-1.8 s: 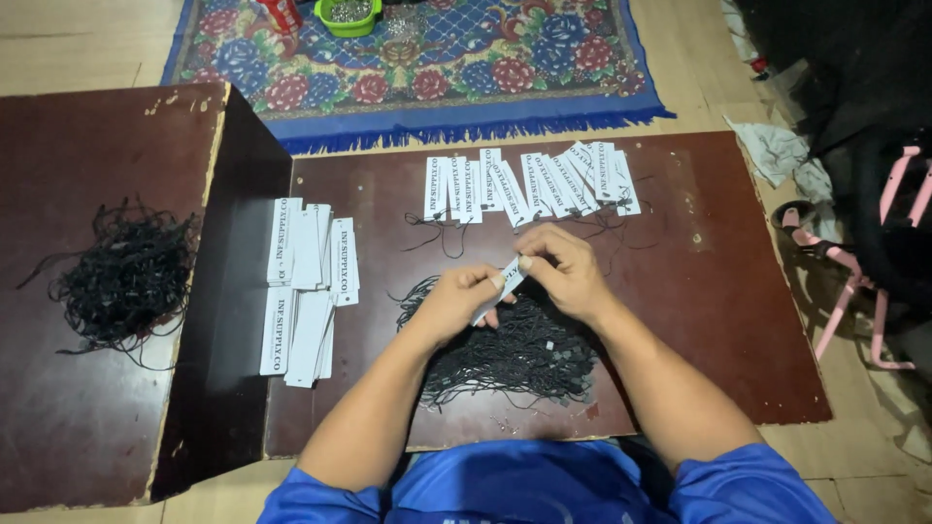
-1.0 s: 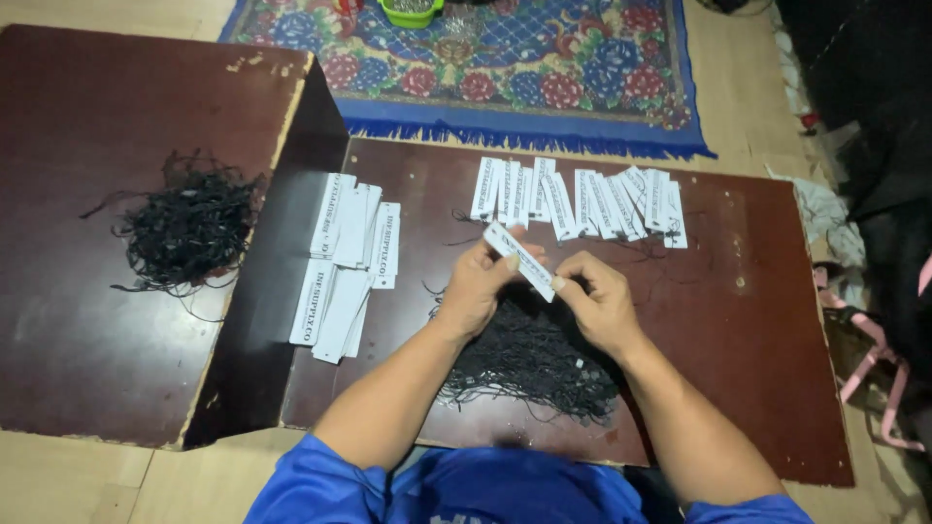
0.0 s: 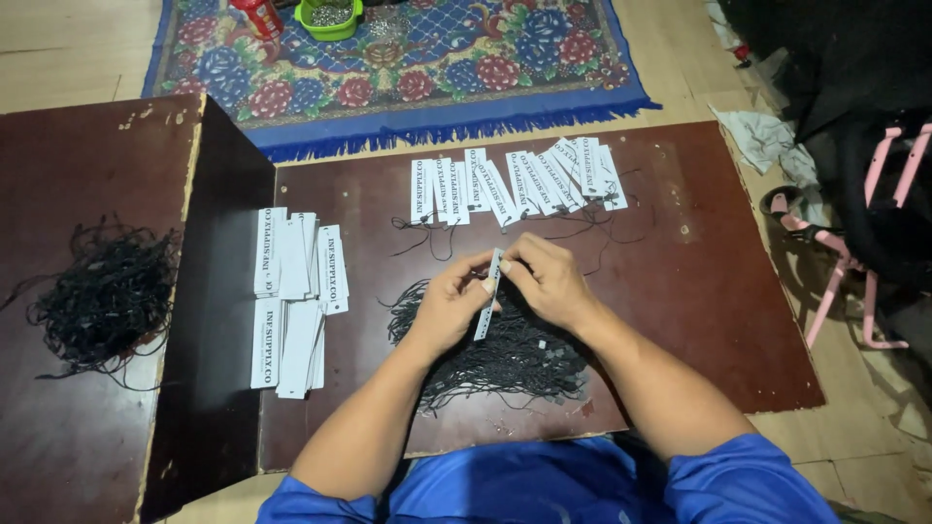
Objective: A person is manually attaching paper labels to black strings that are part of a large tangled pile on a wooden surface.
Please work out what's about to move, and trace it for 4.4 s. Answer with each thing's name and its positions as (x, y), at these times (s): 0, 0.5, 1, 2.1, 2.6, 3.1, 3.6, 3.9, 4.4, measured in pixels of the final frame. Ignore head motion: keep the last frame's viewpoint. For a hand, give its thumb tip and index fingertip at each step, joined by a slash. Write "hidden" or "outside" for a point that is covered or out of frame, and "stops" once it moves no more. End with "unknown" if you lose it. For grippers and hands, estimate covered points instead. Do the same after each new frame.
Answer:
white paper label: (489, 294) (491, 308) (509, 319) (496, 320) (491, 319) (474, 320) (476, 307) (496, 241) (531, 190)
black string: hidden hidden hidden hidden hidden (493, 279) (497, 285) (480, 262) (477, 240)
left hand: (492, 284)/(494, 255) (482, 272)/(498, 262) (488, 277)/(487, 271) (488, 276)/(492, 280) (487, 276)/(491, 284) (488, 275)/(493, 282) (483, 275)/(488, 279) (453, 254)/(457, 259) (398, 236)/(397, 240)
right hand: (503, 260)/(505, 269) (502, 269)/(507, 274) (497, 279)/(506, 283) (497, 281)/(503, 282) (498, 277)/(499, 273) (495, 287)/(498, 279) (501, 285)/(507, 285) (513, 257)/(523, 261) (542, 227)/(548, 228)

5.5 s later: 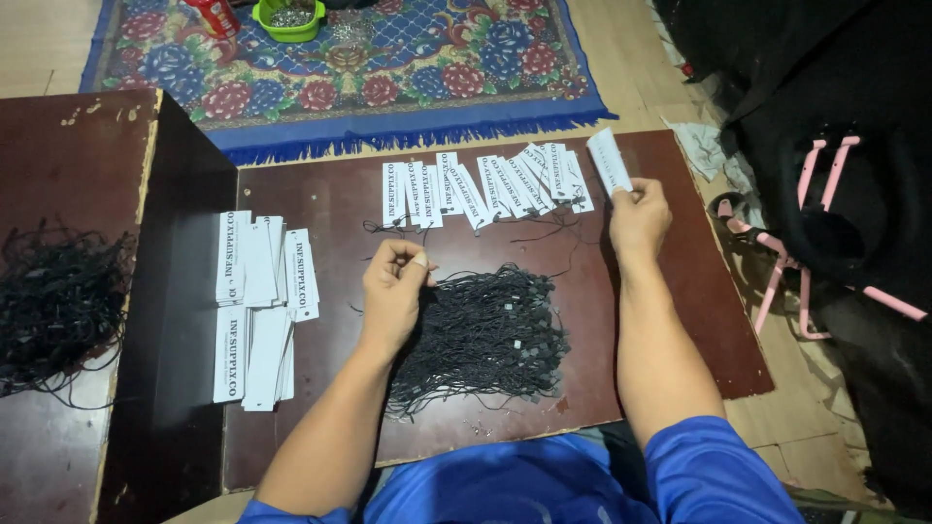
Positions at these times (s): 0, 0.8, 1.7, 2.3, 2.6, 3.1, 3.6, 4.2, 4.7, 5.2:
black string: hidden hidden hidden hidden hidden (502, 264) (496, 271) (524, 243) (486, 260) (485, 264)
left hand: (421, 258)/(422, 254) (395, 248)/(395, 243) (414, 257)/(416, 253) (425, 263)/(426, 263) (428, 265)/(431, 265) (460, 284)/(464, 271) (472, 294)/(472, 255) (473, 288)/(479, 288) (440, 269)/(444, 267) (447, 273)/(451, 269)
right hand: (619, 195)/(627, 188) (528, 262)/(525, 259) (529, 279)/(531, 274) (530, 274)/(533, 272) (530, 265)/(537, 265) (527, 252)/(524, 251) (510, 272)/(507, 262) (569, 199)/(575, 195) (529, 233)/(526, 226) (570, 375)/(537, 370)

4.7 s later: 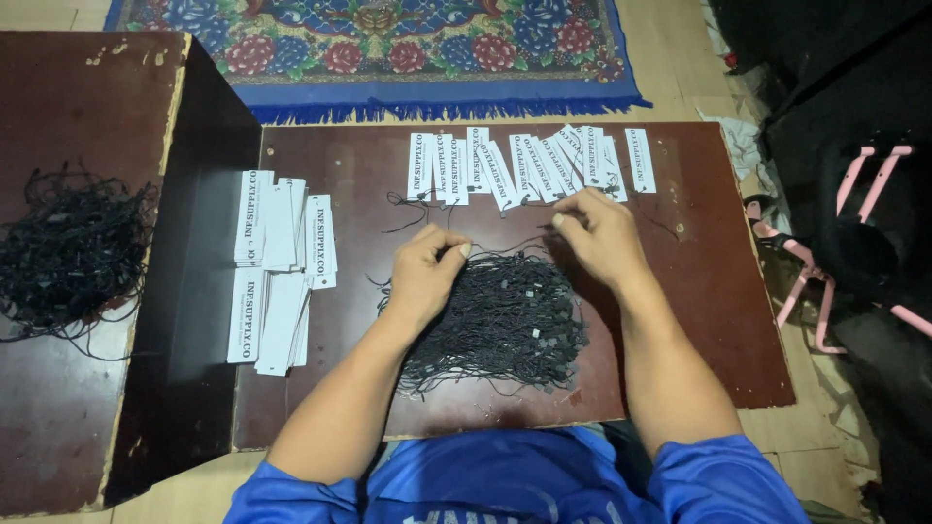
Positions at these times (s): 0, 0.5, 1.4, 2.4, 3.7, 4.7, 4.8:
white paper label: hidden hidden hidden hidden (337, 189) (476, 244) (477, 245)
black string: (513, 243) (511, 247) (468, 245) (481, 253) (477, 253) (498, 232) (499, 231)
left hand: (464, 248)/(469, 246) (471, 253)/(476, 249) (462, 246)/(461, 230) (298, 223)/(275, 224) (320, 206)/(317, 196) (473, 270)/(485, 219) (475, 271)/(487, 218)
right hand: (560, 219)/(557, 210) (606, 374)/(569, 364) (475, 259)/(469, 236) (477, 248)/(479, 257) (476, 250)/(476, 259) (497, 226)/(494, 231) (498, 225)/(495, 231)

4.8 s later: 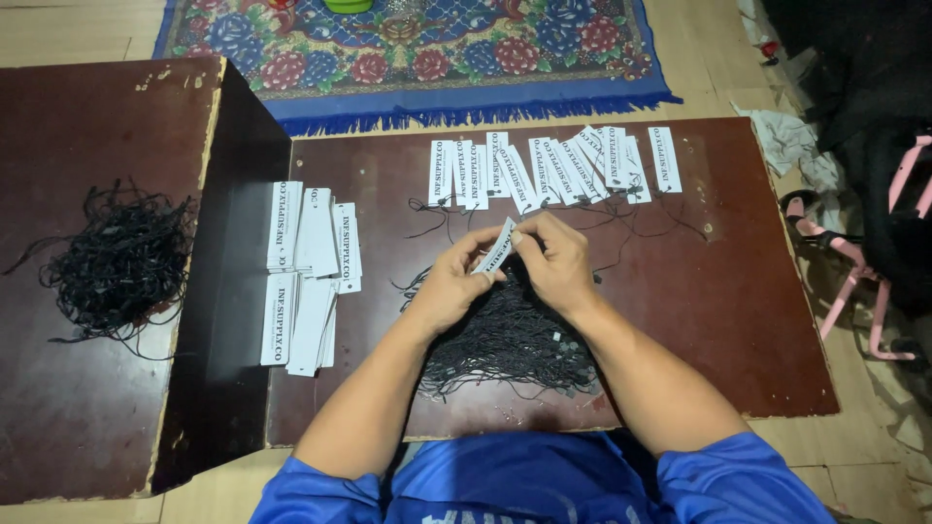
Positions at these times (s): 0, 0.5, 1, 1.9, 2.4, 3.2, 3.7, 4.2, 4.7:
white paper label: (495, 252) (501, 274) (499, 298) (498, 299) (485, 298) (498, 231) (572, 161) (649, 134) (613, 154)
black string: (517, 237) (511, 245) (493, 258) (494, 256) (492, 260) (484, 243) (483, 218) (605, 222) (584, 232)
left hand: (494, 278)/(505, 225) (498, 269)/(506, 236) (488, 255)/(494, 253) (496, 253)/(500, 254) (489, 255)/(492, 260) (450, 235)/(456, 240) (400, 217)/(399, 219) stops
right hand: (517, 232)/(514, 237) (515, 238)/(513, 245) (502, 254)/(503, 257) (502, 250)/(501, 257) (496, 256)/(497, 263) (515, 239)/(518, 245) (560, 200)/(563, 204) (652, 173)/(670, 150) (620, 183)/(626, 174)

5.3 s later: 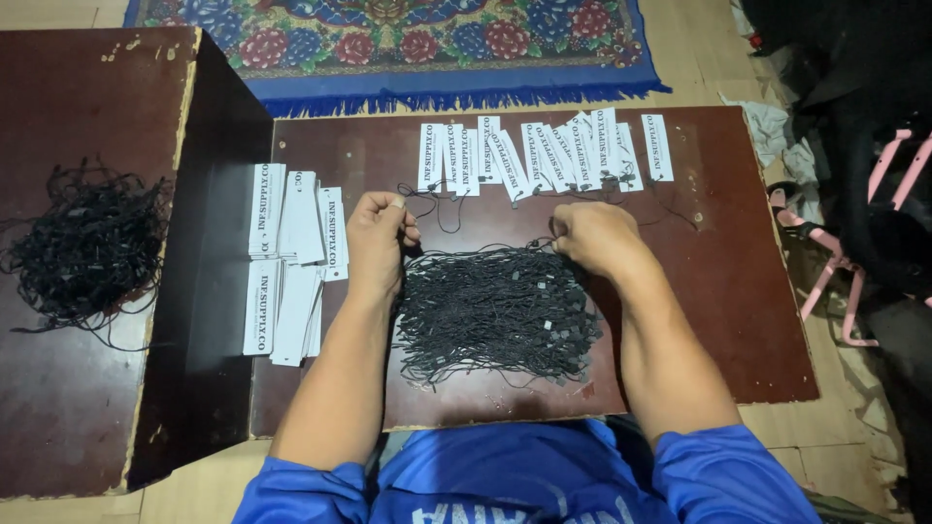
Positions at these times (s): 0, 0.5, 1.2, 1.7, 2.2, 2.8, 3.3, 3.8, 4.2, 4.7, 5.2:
black string: (542, 242) (535, 243) (509, 247) (511, 210) (490, 244) (487, 254) (487, 254) (521, 221) (515, 229) (513, 229) (509, 234)
left hand: (401, 202)/(401, 202) (411, 205)/(411, 206) (494, 268)/(499, 229) (442, 226)/(444, 226) (466, 237)/(466, 228) (482, 247)/(489, 218) (481, 249)/(492, 221) (416, 210)/(406, 195) (320, 218)/(286, 212) (314, 209)/(290, 195) (319, 220)/(291, 216)
right hand: (560, 247)/(559, 241) (543, 245)/(548, 239) (525, 246)/(524, 241) (587, 186)/(586, 178) (516, 228)/(511, 220) (482, 259)/(481, 259) (485, 254)/(486, 256) (525, 215)/(520, 217) (516, 218)/(515, 220) (514, 220)/(514, 221) (510, 225)/(510, 227)

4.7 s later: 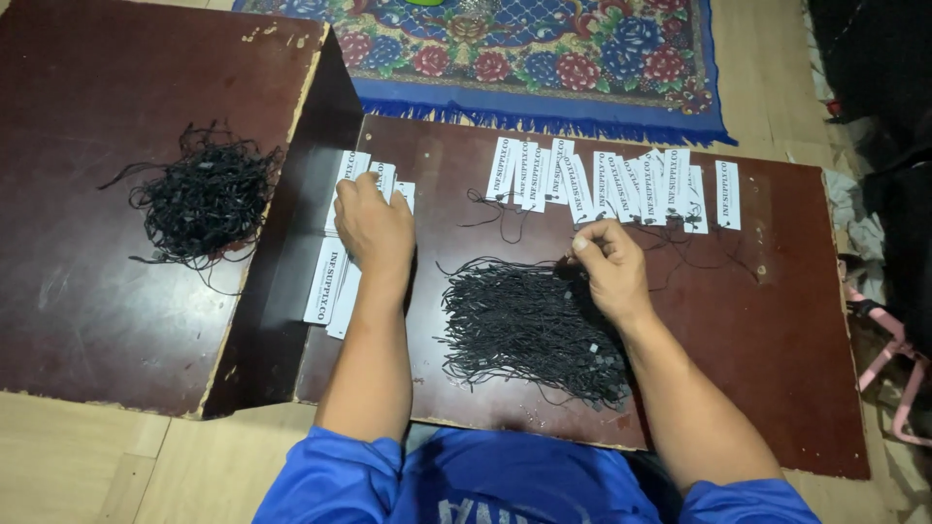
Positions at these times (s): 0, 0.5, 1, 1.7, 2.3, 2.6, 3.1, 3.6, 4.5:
white paper label: hidden hidden hidden hidden hidden hidden (428, 199) (466, 222) (529, 266)
left hand: (392, 198)/(375, 182) (392, 209)/(369, 201) (395, 206)/(368, 193) (382, 212)/(368, 205) (379, 209)/(368, 206) (373, 199)/(368, 200) (421, 195)/(420, 192) (459, 220)/(459, 187) (536, 242)/(552, 224)
right hand: (579, 240)/(579, 241) (575, 244)/(574, 246) (574, 245)/(573, 247) (572, 246)/(570, 248) (572, 246)/(571, 247) (573, 246)/(571, 248) (569, 248)/(567, 249) (567, 249)/(565, 251) (560, 247)/(559, 248)

